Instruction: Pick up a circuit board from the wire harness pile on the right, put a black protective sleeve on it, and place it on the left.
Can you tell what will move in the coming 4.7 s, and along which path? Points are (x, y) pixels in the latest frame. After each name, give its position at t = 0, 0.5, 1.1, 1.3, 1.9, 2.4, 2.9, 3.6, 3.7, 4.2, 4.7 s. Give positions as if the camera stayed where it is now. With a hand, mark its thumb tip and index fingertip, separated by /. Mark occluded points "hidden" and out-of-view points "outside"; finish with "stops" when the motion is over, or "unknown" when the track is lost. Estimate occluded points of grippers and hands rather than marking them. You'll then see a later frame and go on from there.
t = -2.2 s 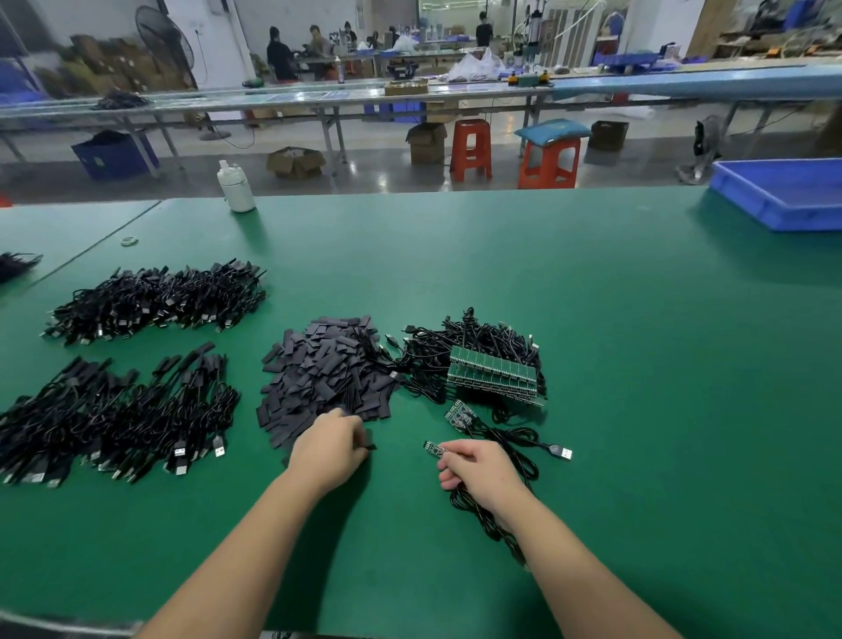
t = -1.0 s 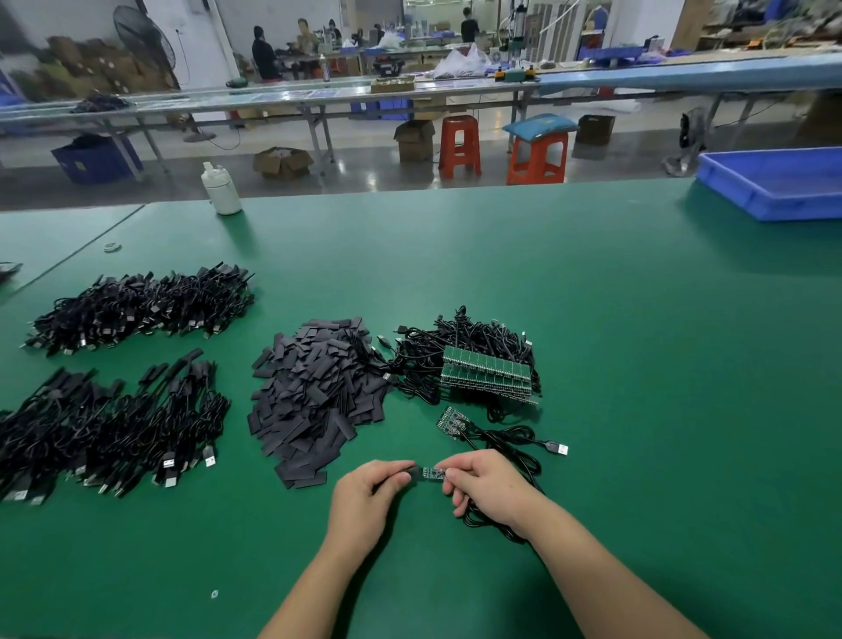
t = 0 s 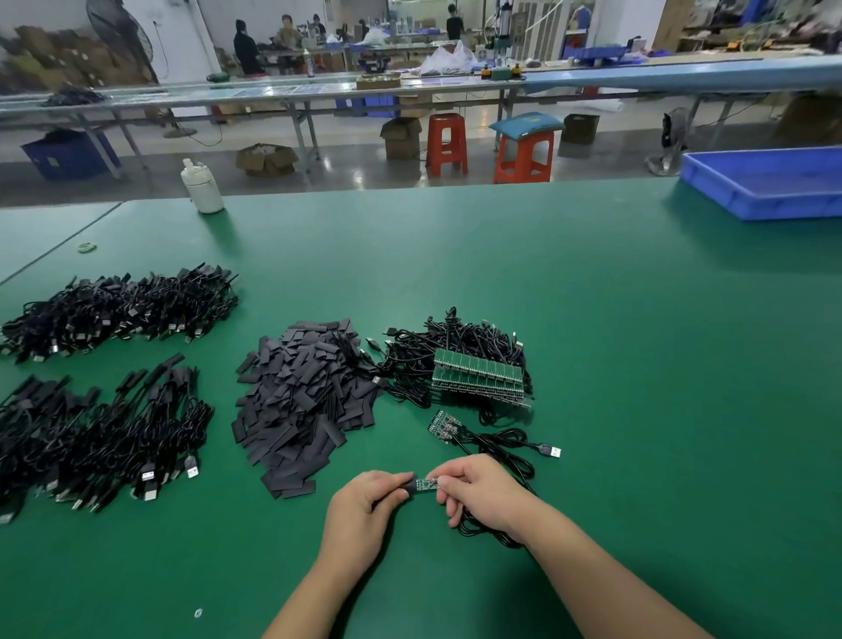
black USB cable with circuit board: (474, 522) (477, 525) (478, 524) (477, 525) (473, 523) (472, 523) (473, 522) (440, 472) (424, 467) (194, 394) hidden
black USB cable with circuit board: (493, 451) (493, 451) (493, 451) (493, 451) (493, 451) (493, 451) (493, 451) (493, 451) (493, 451) (455, 442) (460, 469)
black USB cable with circuit board: (493, 443) (493, 443) (493, 443) (493, 443) (493, 443) (493, 443) (493, 443) (493, 443) (493, 443) (488, 438) (473, 472)
black USB cable with circuit board: (504, 437) (504, 437) (504, 437) (504, 437) (504, 437) (504, 437) (504, 437) (504, 437) (504, 437) (515, 438) (501, 487)
flat black protective sleeve: (408, 486) (409, 487) (427, 480) (427, 477) (427, 476) (433, 478) (439, 479) (438, 395) (431, 395) (196, 356) hidden
left hand: (405, 492)/(414, 477) (404, 497)/(415, 480) (426, 483)/(434, 468) (430, 477)/(436, 468) (430, 477)/(436, 464) (436, 480)/(443, 468) (429, 482)/(439, 464) (428, 472)/(432, 472) (426, 479)/(430, 469) (215, 400)/(189, 398) (346, 414)/(350, 403)
right hand: (442, 479)/(426, 479) (441, 477)/(426, 479) (440, 477)/(426, 478) (441, 476)/(425, 484) (446, 478)/(424, 473) (447, 478)/(420, 471) (447, 476)/(415, 469) (435, 412)/(421, 408) (426, 411)/(412, 406) (449, 442)/(452, 407) (445, 417)/(447, 426)

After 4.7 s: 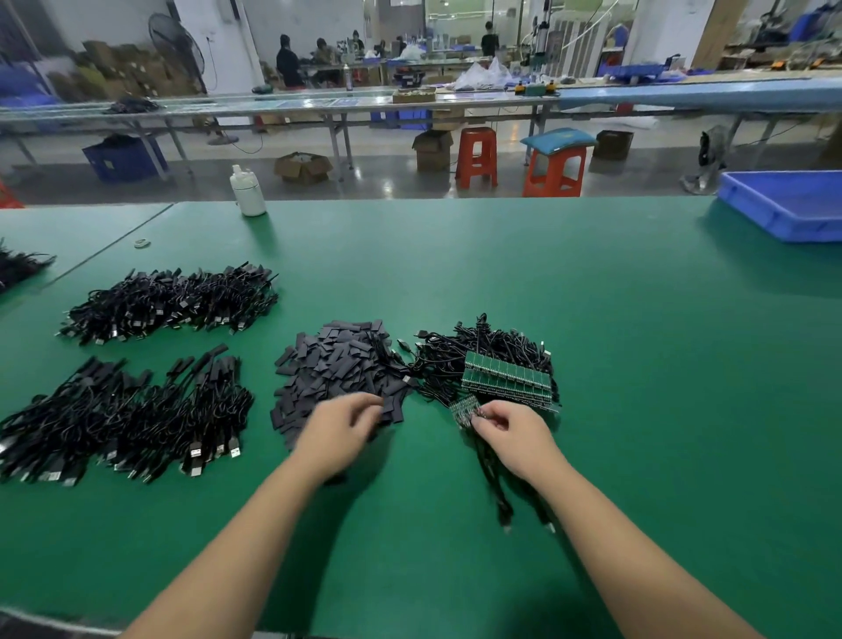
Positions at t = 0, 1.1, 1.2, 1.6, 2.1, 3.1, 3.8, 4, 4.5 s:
black USB cable with circuit board: (489, 464) (483, 420) (479, 421) (484, 423) (422, 403) (490, 490) (494, 523) (498, 526) (501, 526)
black USB cable with circuit board: (500, 470) (494, 424) (491, 426) (490, 426) (528, 456) hidden (515, 452) stops
black USB cable with circuit board: (526, 487) (502, 427) (500, 429) (497, 429) (536, 462) hidden (523, 459) stops
left hand: (379, 408)/(382, 398) (481, 368)/(479, 375) (480, 368)/(479, 375) (469, 360)/(468, 371) (421, 356)/(420, 352) (412, 381)/(418, 378) (340, 398)/(348, 392) (345, 385)/(348, 383) (418, 459)/(426, 448)
right hand: (474, 417)/(475, 426) (490, 377)/(509, 404) (489, 376)/(509, 407) (493, 373)/(505, 396) (519, 384)/(508, 384) (458, 427)/(446, 438) (453, 474)/(450, 461) (458, 475)/(453, 463) (461, 477)/(454, 469)

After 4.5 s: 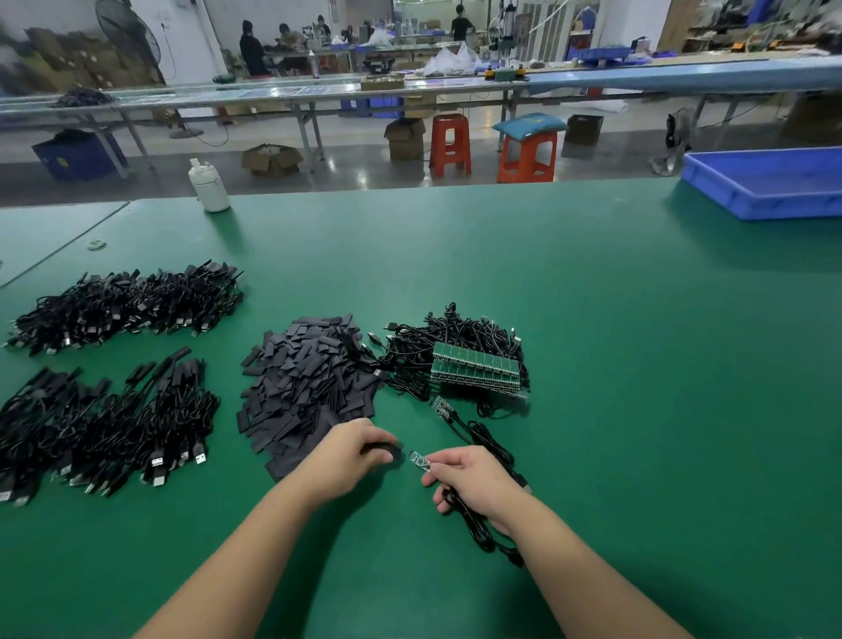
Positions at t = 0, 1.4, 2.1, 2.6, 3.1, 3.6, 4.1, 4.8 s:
black USB cable with circuit board: (468, 515) (470, 516) (471, 518) (471, 521) (465, 515) (458, 515) (459, 515) (442, 468)
flat black protective sleeve: (387, 449) (403, 460) (414, 471) (419, 475) (420, 472) (421, 471) (423, 467) (444, 404)
left hand: (389, 453)/(397, 441) (404, 459)/(410, 446) (418, 466)/(426, 460) (420, 472)/(431, 467) (418, 466)/(429, 457) (419, 465)/(428, 460) (409, 468)/(423, 458) (423, 465)/(433, 468)
right hand: (432, 468)/(426, 461) (435, 471)/(424, 466) (433, 474)/(423, 472) (433, 478)/(422, 463) (428, 478)/(417, 474) (429, 470)/(418, 482) (429, 465)/(420, 485) (443, 423)/(426, 421)

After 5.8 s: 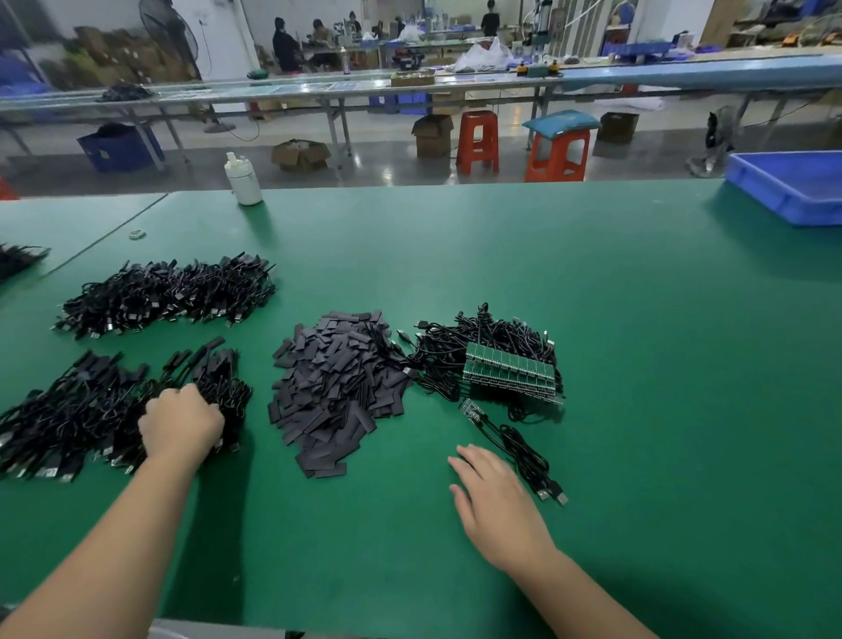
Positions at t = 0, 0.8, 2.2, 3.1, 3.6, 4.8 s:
black USB cable with circuit board: (517, 449) (517, 449) (495, 475) (498, 460) (498, 463) (489, 465)
black USB cable with circuit board: (526, 453) (526, 453) (504, 482) (524, 472) (517, 469) (532, 503)
left hand: (210, 406)/(189, 407) (429, 452)/(436, 435) (465, 405)/(465, 421) (479, 399)/(475, 415) (474, 398)/(469, 417) (464, 396)/(461, 400)
right hand: (452, 482)/(448, 451) (471, 469)/(469, 436) (471, 416)/(461, 411) (490, 408)/(486, 407) (490, 409)/(485, 403) (476, 413)/(457, 420)

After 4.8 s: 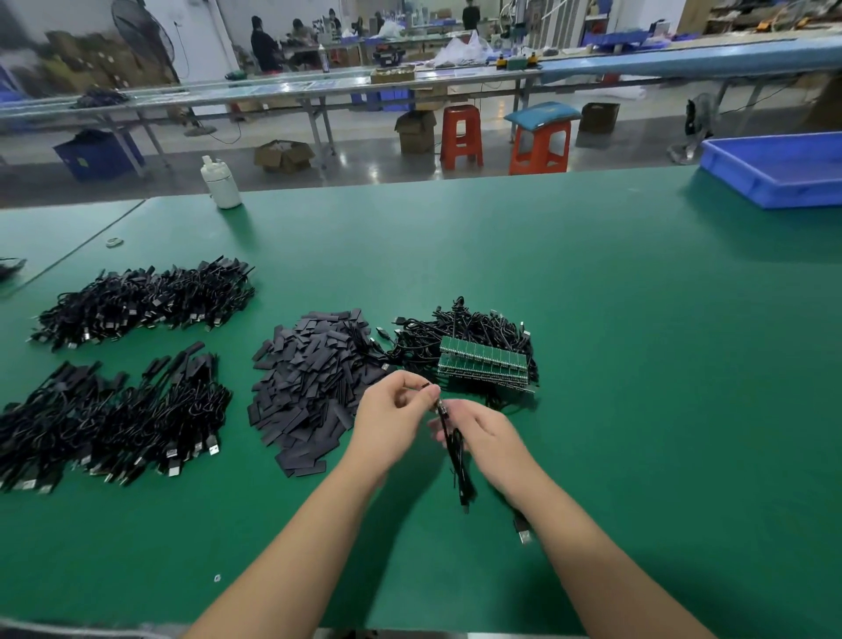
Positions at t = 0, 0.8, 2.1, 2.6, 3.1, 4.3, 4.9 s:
black USB cable with circuit board: (457, 455) (478, 512) (495, 514) stops
black USB cable with circuit board: (503, 490) (510, 454) stops
flat black protective sleeve: hidden hidden (395, 452) (397, 457) (401, 461) (408, 462) (424, 467)
left hand: (435, 388)/(432, 393) (337, 436)/(331, 437) (400, 457)/(407, 435) (398, 462)/(405, 452) (403, 470)/(412, 453) (414, 475)/(423, 461) (429, 466)/(431, 466)
right hand: (447, 405)/(430, 412) (435, 449)/(426, 445) (441, 460)/(430, 457) (440, 463)/(429, 462) (440, 463)/(429, 462) (439, 461)/(432, 473) (438, 467)/(430, 468)

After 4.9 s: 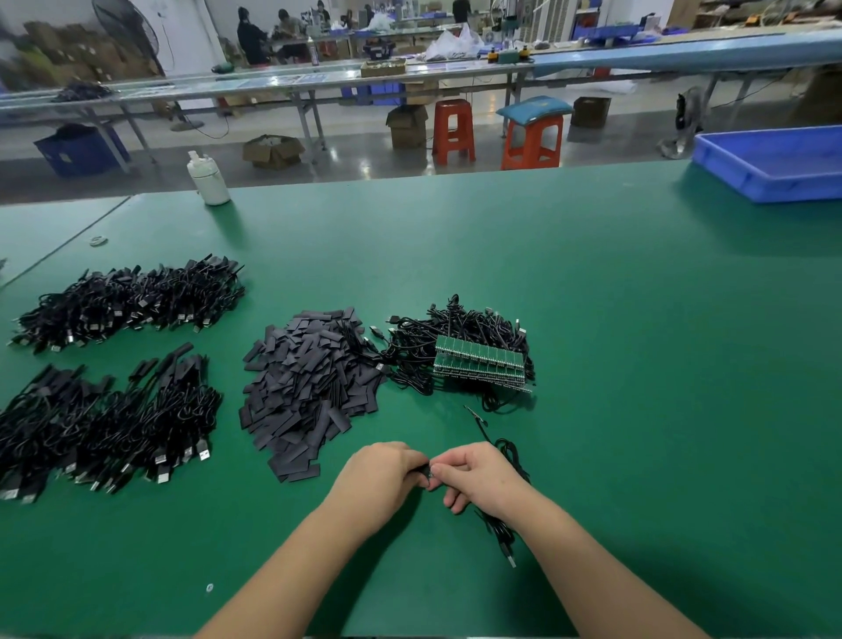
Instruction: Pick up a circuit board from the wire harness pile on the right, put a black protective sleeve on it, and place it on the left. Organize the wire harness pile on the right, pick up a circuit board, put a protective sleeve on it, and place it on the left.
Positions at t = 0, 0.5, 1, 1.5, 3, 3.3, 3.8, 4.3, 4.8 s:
black USB cable with circuit board: (492, 519) (494, 520) (491, 519) (487, 520) (190, 400) hidden hidden hidden hidden
black USB cable with circuit board: (508, 453) (508, 453) (508, 453) (508, 453) (491, 435) (475, 439) (462, 450) (465, 454) (468, 458)
flat black protective sleeve: hidden hidden hidden hidden hidden hidden hidden (351, 412) (416, 461)
left hand: (426, 468)/(428, 468) (428, 466)/(434, 463) (431, 470)/(436, 460) (416, 457)/(423, 454) (201, 410)/(203, 389) (332, 447)/(324, 432) (331, 431)/(315, 429) (345, 407)/(354, 401) (419, 467)/(418, 448)
right hand: (435, 469)/(427, 470) (437, 469)/(428, 469) (444, 469)/(423, 463) (440, 465)/(426, 464) (502, 443)/(486, 407) (466, 441)/(466, 419) (459, 451)/(445, 447) stops

